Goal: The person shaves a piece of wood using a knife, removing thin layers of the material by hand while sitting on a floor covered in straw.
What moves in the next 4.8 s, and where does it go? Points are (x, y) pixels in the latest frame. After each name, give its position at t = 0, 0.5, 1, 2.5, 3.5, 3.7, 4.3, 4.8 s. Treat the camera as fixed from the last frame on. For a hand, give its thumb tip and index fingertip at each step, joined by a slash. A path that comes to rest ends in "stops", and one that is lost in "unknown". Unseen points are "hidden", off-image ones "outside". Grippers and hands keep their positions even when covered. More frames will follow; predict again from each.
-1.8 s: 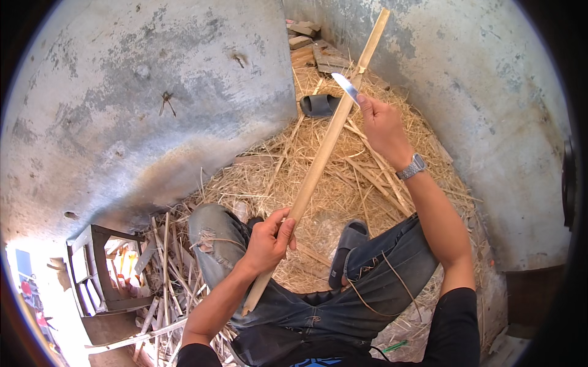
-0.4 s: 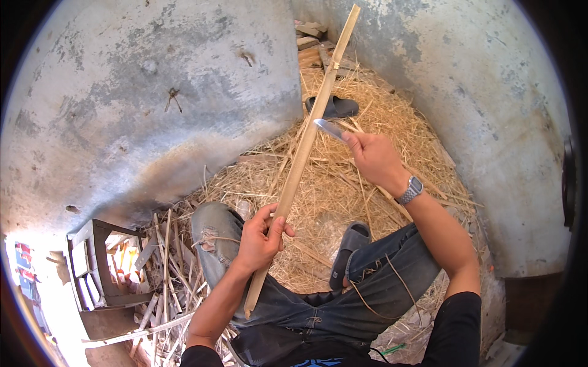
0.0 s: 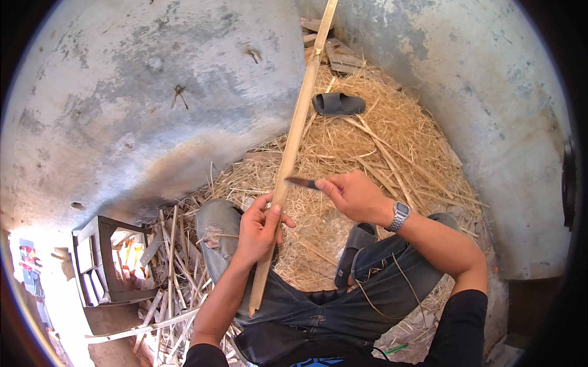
long flat bamboo strip: (291, 153) (320, 162) (330, 164) (317, 155) (290, 159) (297, 163) (279, 166) (323, 160)
knife with pink handle: (312, 184) (337, 154) (369, 115) (323, 176) (373, 146) (319, 184) (376, 152) (346, 139)
left hand: (278, 207)/(280, 194) (295, 219)/(297, 202) (288, 231)/(304, 222) (286, 215)/(302, 206) (270, 208)/(290, 200) (280, 205)/(297, 200) (267, 201)/(282, 195) (282, 220)/(306, 221)
right hand: (320, 185)/(333, 195) (320, 171)/(328, 175) (352, 122)/(360, 140) (309, 190)/(322, 197) (358, 162)/(360, 169) (306, 204)/(310, 206) (373, 187)/(371, 193) (321, 152)/(342, 131)

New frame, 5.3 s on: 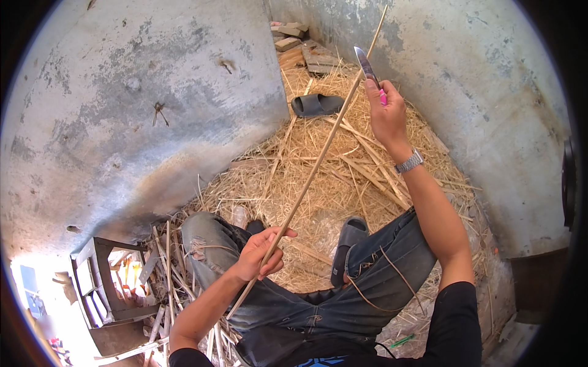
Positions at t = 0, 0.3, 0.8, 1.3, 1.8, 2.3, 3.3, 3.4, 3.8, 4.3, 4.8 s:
long flat bamboo strip: (318, 163) (322, 164) (286, 156) (279, 156) (301, 158) (295, 168) (294, 158) (294, 159) (268, 163) (271, 157) (298, 159)
knife with pink handle: (375, 83) (355, 85) (285, 171) (272, 196) (341, 112) (301, 153) (293, 194) (292, 197) (289, 245) (370, 108) (331, 126)
left hand: (271, 233)/(293, 234) (274, 234)/(296, 231) (262, 211)/(283, 203) (259, 207)/(279, 198) (274, 225)/(283, 211) (277, 222)/(282, 209) (274, 220)/(279, 206) (275, 219)/(280, 205) (257, 210)/(262, 199) (255, 211)/(265, 200) (265, 225)/(284, 218)
right hand: (364, 83)/(370, 96) (360, 85)/(362, 100) (292, 168)/(309, 179) (279, 194)/(283, 209) (321, 120)/(344, 136) (305, 153)/(321, 165) (281, 205)/(296, 211) (284, 209)/(296, 210) (301, 268)/(313, 256) (363, 111)/(363, 131) (304, 142)/(328, 140)

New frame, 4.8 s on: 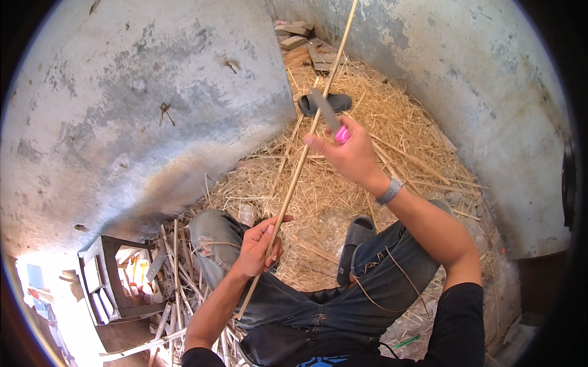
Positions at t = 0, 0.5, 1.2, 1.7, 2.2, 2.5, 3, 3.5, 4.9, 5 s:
long flat bamboo strip: (302, 159) (321, 170) (300, 167) (299, 170) (290, 174) (287, 175) (285, 172) (286, 176) (303, 195) (300, 200)
knife with pink handle: (335, 125) (380, 88) (325, 133) (350, 104) (333, 132) (340, 124) (319, 162) (328, 144) (363, 104) (361, 105)
left hand: (270, 224)/(290, 217) (287, 237)/(294, 222) (280, 226)/(281, 210) (282, 227)/(280, 216) (276, 223)/(274, 214) (276, 223)/(273, 213) (273, 224)/(269, 215) (271, 227)/(268, 218) (272, 267)/(268, 254) (270, 271)/(267, 259)
right hand: (307, 142)/(332, 139) (356, 94)/(374, 100) (319, 140)/(335, 147) (354, 102)/(367, 121) (337, 128)/(352, 146) (344, 128)/(357, 141) (320, 167)/(344, 179) (328, 151)/(354, 164) (347, 113)/(356, 121) (346, 113)/(355, 122)

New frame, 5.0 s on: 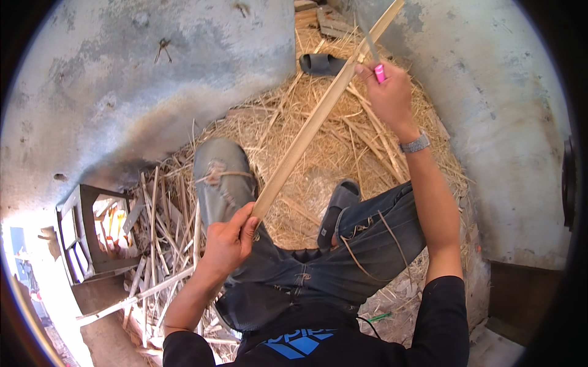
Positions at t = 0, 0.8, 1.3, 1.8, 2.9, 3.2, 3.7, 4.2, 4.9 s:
long flat bamboo strip: (300, 143) (294, 165) (304, 158) (310, 158) (251, 187) (253, 186) (252, 189) (251, 192) (243, 214)
knife with pink handle: (377, 62) (398, 91) (353, 106) (398, 85) (344, 143) (335, 121) (272, 179) (275, 172) (352, 81)
left hand: (258, 219)/(255, 205) (250, 248)/(251, 236) (258, 241)/(258, 231) (238, 246)/(239, 249) (199, 208)/(193, 204) (234, 213)/(232, 218) (244, 205)/(239, 213) (244, 210)/(239, 216) (227, 242)/(222, 246)
right hand: (360, 66)/(367, 77) (371, 88)/(372, 86) (326, 112)/(330, 115) (374, 80)/(364, 79) (351, 148)/(355, 144) (335, 134)/(342, 131) (273, 186)/(293, 184) (276, 181)/(297, 180) (348, 87)/(366, 97)

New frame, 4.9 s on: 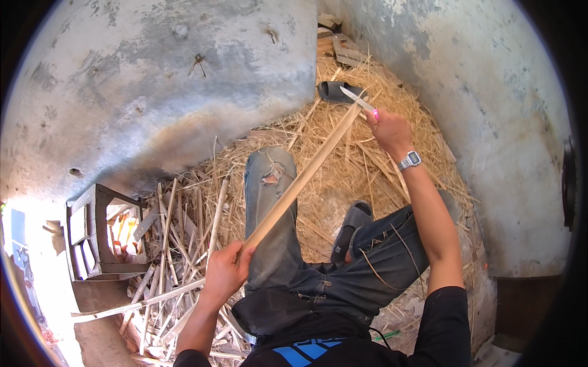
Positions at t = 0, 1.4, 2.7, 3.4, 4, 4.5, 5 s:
long flat bamboo strip: (269, 222) (272, 203) (257, 210) (258, 212) (263, 212) (265, 210) (260, 221)
knife with pink handle: (367, 107) (351, 126) hidden (289, 179) (354, 99) (355, 96) (305, 173)
left hand: (252, 247)/(246, 252) (255, 229)/(251, 223) (243, 237)/(240, 235) (246, 233)/(246, 235) (248, 232)/(248, 233) (252, 230)/(251, 231) (249, 244)/(249, 234)
right hand: (364, 112)/(379, 122) (351, 126)/(360, 142) (380, 99)/(382, 120) (298, 172)/(315, 172) (347, 109)/(361, 117) (352, 102)/(368, 111) (304, 182)/(323, 181)

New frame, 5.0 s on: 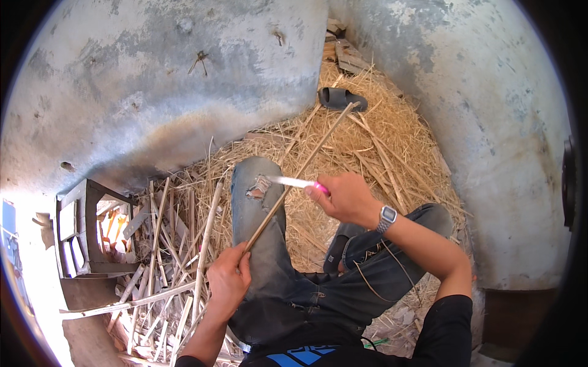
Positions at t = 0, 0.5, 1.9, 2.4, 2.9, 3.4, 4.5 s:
knife with pink handle: (308, 184) (313, 162) (349, 129) (331, 145) (359, 120) (310, 173) (333, 141)
right hand: (307, 194)/(325, 193) (314, 168)/(330, 173) (347, 135)/(357, 150) (334, 150)/(347, 159) (362, 124)/(372, 138) (312, 177)/(328, 184) (315, 144)/(338, 160)

